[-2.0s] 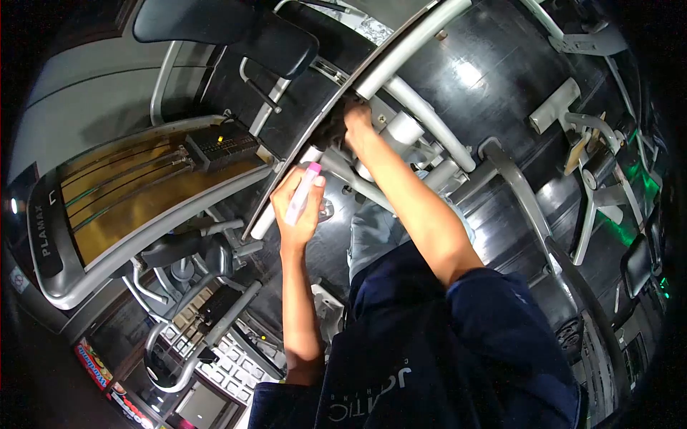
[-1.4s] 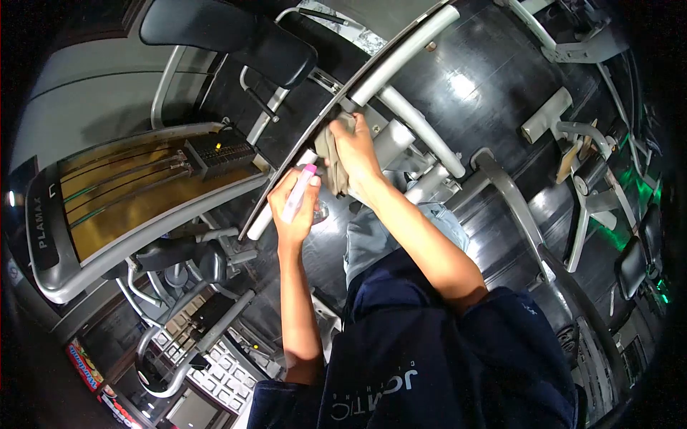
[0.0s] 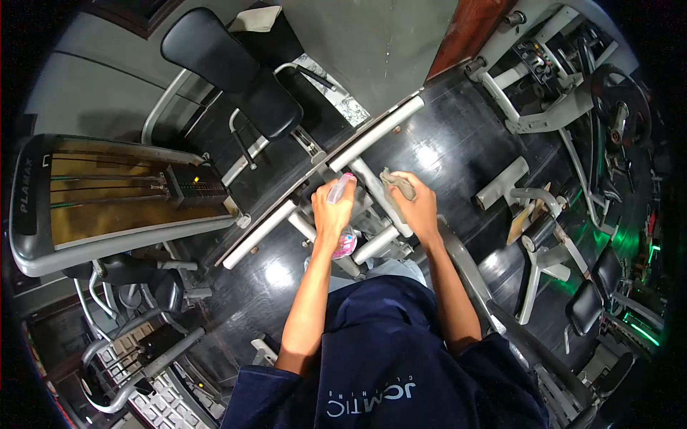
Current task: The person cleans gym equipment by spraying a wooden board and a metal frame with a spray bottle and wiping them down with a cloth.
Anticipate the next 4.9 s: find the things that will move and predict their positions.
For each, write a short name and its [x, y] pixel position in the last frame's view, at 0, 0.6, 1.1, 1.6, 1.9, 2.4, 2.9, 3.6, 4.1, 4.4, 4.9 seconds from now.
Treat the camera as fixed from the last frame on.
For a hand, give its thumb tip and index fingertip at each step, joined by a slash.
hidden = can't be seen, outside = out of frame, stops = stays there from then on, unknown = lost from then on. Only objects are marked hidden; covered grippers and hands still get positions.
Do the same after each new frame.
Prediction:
clear spray bottle with pink nozzle: [342, 227] [346, 241] [347, 240] [343, 242] [337, 251] [320, 264] [316, 262] [320, 262] [340, 251] [350, 243] [357, 237]
olive-beige cleaning cloth: [397, 186] [377, 183] [388, 179] [367, 181] [358, 174] [342, 183] [364, 191] [366, 170] [385, 180] [376, 166] [374, 167]
left hand: [350, 180]/[346, 194] [343, 199]/[348, 202] [340, 199]/[347, 203] [329, 201]/[339, 210] [328, 209]/[339, 217] [315, 221]/[326, 224] [311, 224]/[322, 228] [305, 233]/[319, 233] [335, 213]/[341, 220] [341, 201]/[346, 209] [341, 202]/[347, 211]
right hand: [392, 186]/[395, 175] [377, 185]/[373, 174] [381, 180]/[383, 171] [361, 183]/[372, 175] [354, 179]/[371, 165] [353, 193]/[341, 177] [371, 196]/[366, 189] [370, 174]/[365, 159] [386, 180]/[385, 170] [373, 163]/[373, 159] [373, 169]/[370, 161]

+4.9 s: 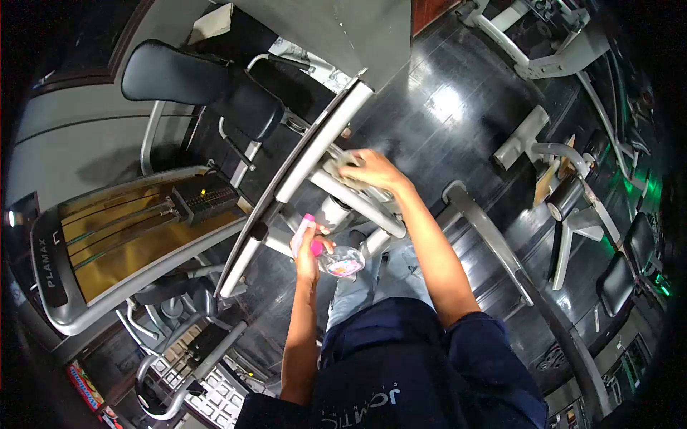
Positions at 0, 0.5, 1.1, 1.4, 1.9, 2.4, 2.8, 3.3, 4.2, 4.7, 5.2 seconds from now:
clear spray bottle with pink nozzle: [334, 255] [334, 253] [332, 253] [333, 251] [334, 253] [334, 255] [335, 257] [336, 256] [336, 258] [326, 270] [328, 294]
olive-beige cleaning cloth: [346, 168] [341, 158] [346, 155] [384, 195] [390, 202] [377, 198] [374, 192] [413, 221] [415, 238] [357, 221] [356, 220]
left hand: [309, 223]/[321, 228] [310, 221]/[321, 227] [311, 221]/[320, 225] [311, 221]/[320, 225] [310, 220]/[320, 225] [312, 219]/[322, 221] [311, 219]/[321, 220] [310, 216]/[317, 213] [310, 216]/[319, 219] [309, 224]/[318, 218] [316, 256]/[327, 255]
right hand: [342, 174]/[343, 159] [333, 163]/[340, 150] [336, 157]/[344, 152] [375, 195]/[380, 190] [384, 205]/[389, 196] [370, 200]/[376, 188] [366, 195]/[373, 183] [409, 225]/[415, 215] [411, 237]/[411, 232] [362, 230]/[356, 216] [362, 223]/[356, 207]

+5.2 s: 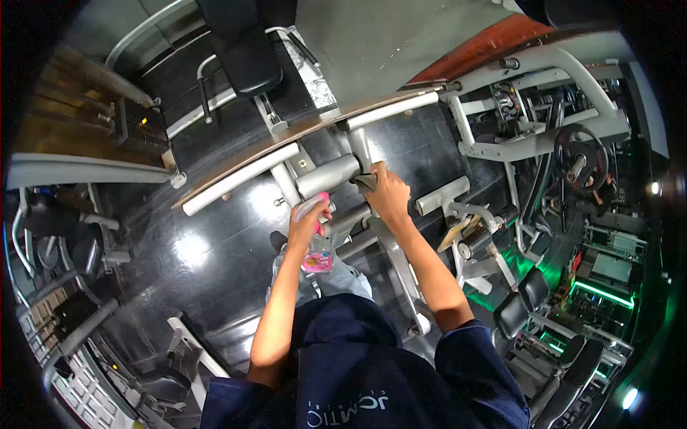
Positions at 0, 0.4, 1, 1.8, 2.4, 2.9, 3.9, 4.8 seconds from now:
clear spray bottle with pink nozzle: [317, 247] [314, 247] [309, 250] [304, 251] [309, 247] [308, 250] [302, 234] [298, 209]
olive-beige cleaning cloth: [366, 182] [366, 190] [347, 205] [364, 210] [381, 209] [356, 227] [332, 195] [329, 213]
left hand: [325, 200]/[329, 205] [325, 204]/[328, 206] [320, 208]/[327, 213] [321, 213]/[326, 217] [325, 216]/[326, 220] [324, 218]/[326, 221] [315, 202]/[316, 203] [310, 203]/[310, 206]
right hand: [367, 188]/[376, 170] [364, 189]/[380, 181] [361, 217]/[356, 196] [379, 224]/[369, 214] [381, 222]/[382, 201] [359, 239]/[365, 221] [332, 194]/[340, 191] [320, 196]/[314, 193]

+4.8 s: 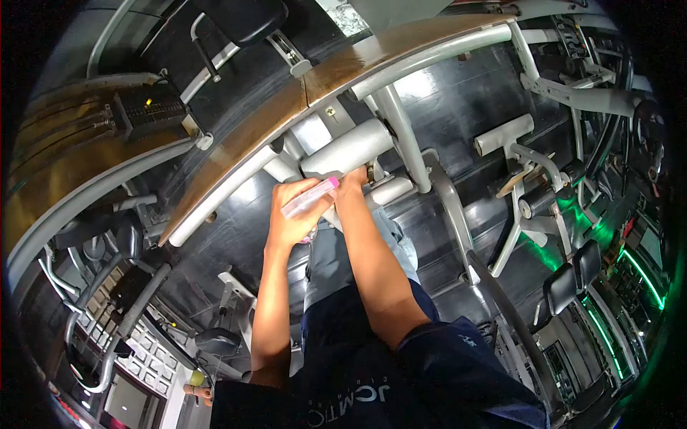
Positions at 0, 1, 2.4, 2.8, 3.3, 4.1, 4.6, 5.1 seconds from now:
clear spray bottle with pink nozzle: [309, 206] [305, 224] [265, 277] [235, 282] [234, 288] [233, 282] [240, 270] [245, 257]
olive-beige cleaning cloth: [366, 174] [349, 197] [296, 188] [317, 223] [330, 228] [285, 212] [264, 147] [280, 171]
left hand: [325, 197]/[326, 197] [317, 201]/[323, 201] [256, 245]/[264, 240] [236, 257]/[243, 254] [236, 263]/[242, 262] [232, 260]/[237, 258] [242, 250]/[245, 253] [250, 237]/[254, 237]
right hand: [353, 153]/[346, 149] [357, 175]/[368, 166] [305, 200]/[289, 180] [327, 229]/[310, 214] [340, 241]/[328, 221] [295, 201]/[288, 195] [283, 136]/[273, 129] [296, 158]/[289, 154]

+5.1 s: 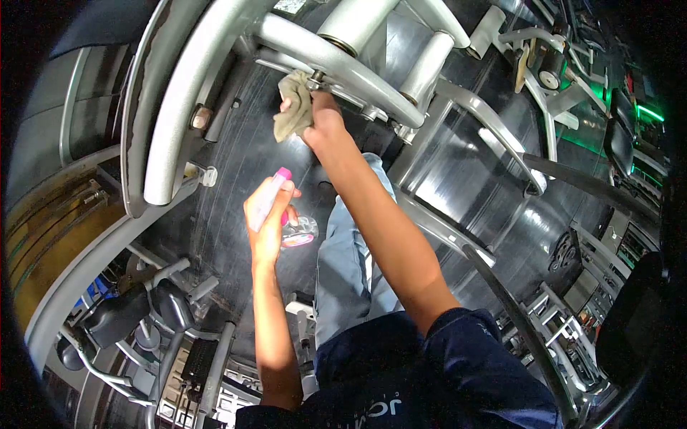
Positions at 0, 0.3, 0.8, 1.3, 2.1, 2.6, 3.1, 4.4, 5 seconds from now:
clear spray bottle with pink nozzle: [293, 223] [289, 222] [375, 149] [425, 114] [413, 110] [400, 107] [403, 104] [452, 141] [423, 132]
olive-beige cleaning cloth: [293, 106] [358, 140] [483, 136] [481, 100] [422, 52] [399, 60] [432, 93] [434, 100] [431, 117]
left hand: [288, 185]/[294, 190] [290, 184]/[293, 187] [401, 124]/[386, 140] [445, 67]/[434, 87] [425, 80]/[421, 92] [424, 91]/[410, 98] [428, 97]/[415, 103] [465, 138]/[458, 139] [435, 128]/[425, 132]
right hand: [305, 81]/[295, 80] [370, 120]/[357, 111] [483, 124]/[480, 116] [479, 98]/[481, 90] [427, 67]/[430, 58] [421, 63]/[421, 54] [429, 105]/[435, 79] [435, 100]/[435, 103] [426, 117]/[425, 122]

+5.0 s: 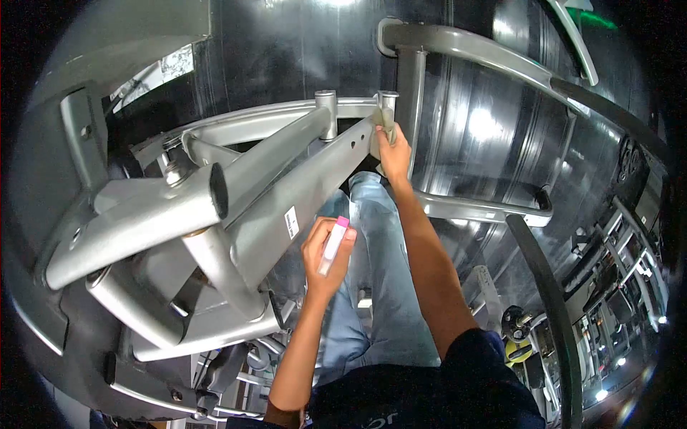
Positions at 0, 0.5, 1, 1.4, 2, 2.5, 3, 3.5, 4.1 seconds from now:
clear spray bottle with pink nozzle: [333, 249] [340, 223] [340, 219] [340, 222] [332, 252] [299, 295] [308, 263] [328, 232] [349, 230]
olive-beige cleaning cloth: [386, 121] [395, 125] [390, 111] [340, 126] [323, 153] [317, 231] [354, 175] [377, 152] [379, 153]
left hand: [349, 230]/[344, 232] [358, 213]/[354, 209] [360, 212]/[356, 207] [357, 216]/[356, 208] [350, 240]/[348, 237] [313, 280]/[310, 281] [323, 251]/[319, 251] [346, 223]/[342, 221] [367, 219]/[363, 220]
right hand: [377, 131]/[383, 130] [393, 118]/[394, 117] [390, 113]/[392, 108] [352, 129]/[344, 117] [335, 159]/[323, 140] [329, 212]/[313, 208] [363, 161]/[354, 156] [387, 138]/[383, 135] [388, 136]/[376, 138]

